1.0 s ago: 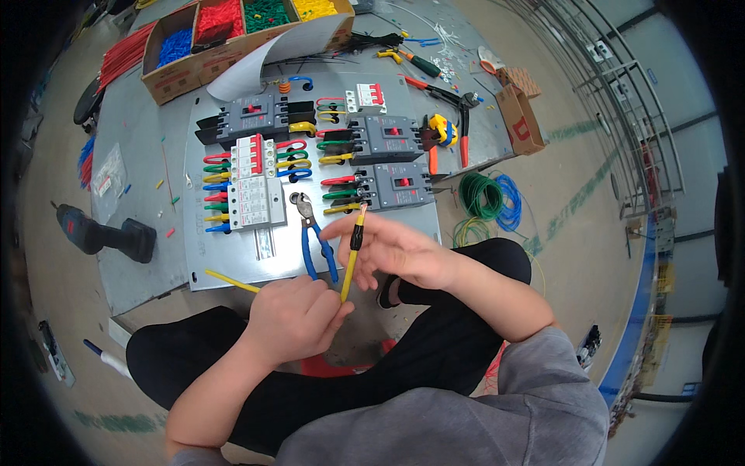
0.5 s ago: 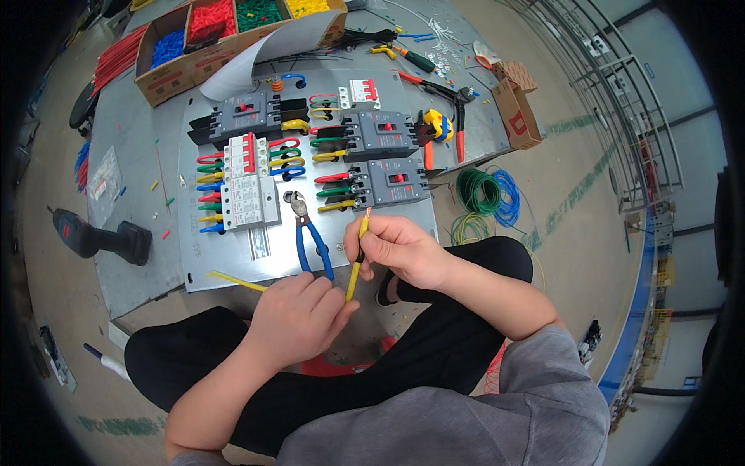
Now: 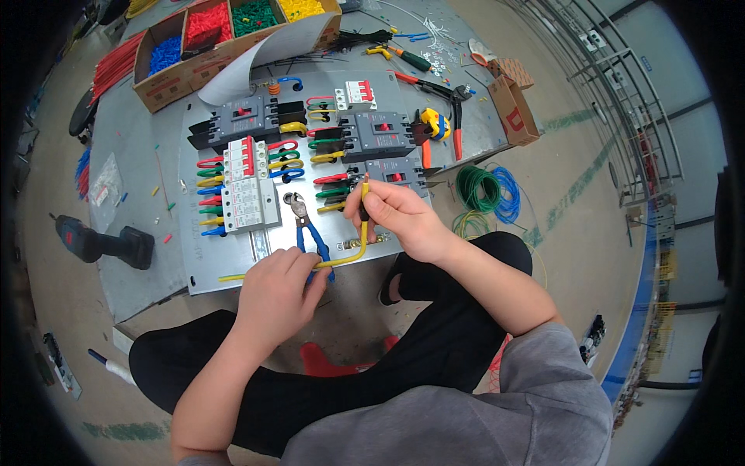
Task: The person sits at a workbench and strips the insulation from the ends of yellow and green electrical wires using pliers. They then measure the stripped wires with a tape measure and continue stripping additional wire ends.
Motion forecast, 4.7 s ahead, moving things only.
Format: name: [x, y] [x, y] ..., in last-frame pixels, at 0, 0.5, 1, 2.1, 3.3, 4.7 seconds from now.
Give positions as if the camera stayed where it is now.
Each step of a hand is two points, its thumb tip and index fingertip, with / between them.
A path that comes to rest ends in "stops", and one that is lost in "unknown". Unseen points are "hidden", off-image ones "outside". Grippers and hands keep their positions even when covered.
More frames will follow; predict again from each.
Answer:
yellow-green wire with black sleeve: [340, 262] [330, 257] [329, 259] [324, 274] [318, 233] [323, 237]
left hand: [324, 275]/[314, 266] [316, 268]/[307, 265] [315, 271]/[305, 268] [330, 283]/[316, 288] [324, 243]/[310, 249] [314, 254]/[312, 248]
right hand: [366, 196]/[351, 217] [349, 220]/[333, 208] [347, 223]/[333, 214] [326, 249]/[320, 250] [337, 190]/[317, 222] [340, 212]/[337, 200]

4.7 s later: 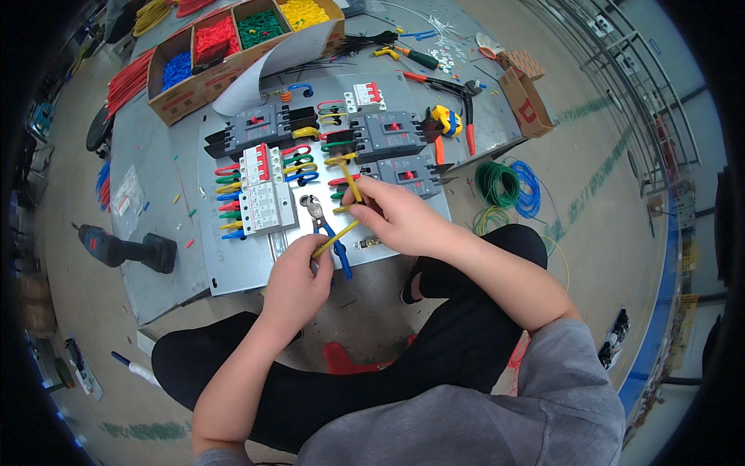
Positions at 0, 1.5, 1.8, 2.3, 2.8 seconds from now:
yellow-green wire with black sleeve: [338, 236] [325, 227] [338, 228] [341, 231] [334, 233]
left hand: [330, 253]/[328, 247] [321, 227]/[315, 215] [327, 230]/[325, 225] [329, 233]/[323, 226] [312, 223]/[308, 216]
right hand: [353, 211]/[349, 200] [380, 241]/[379, 246] [397, 238]/[394, 241] [396, 237]/[399, 236] [389, 258]/[388, 255]

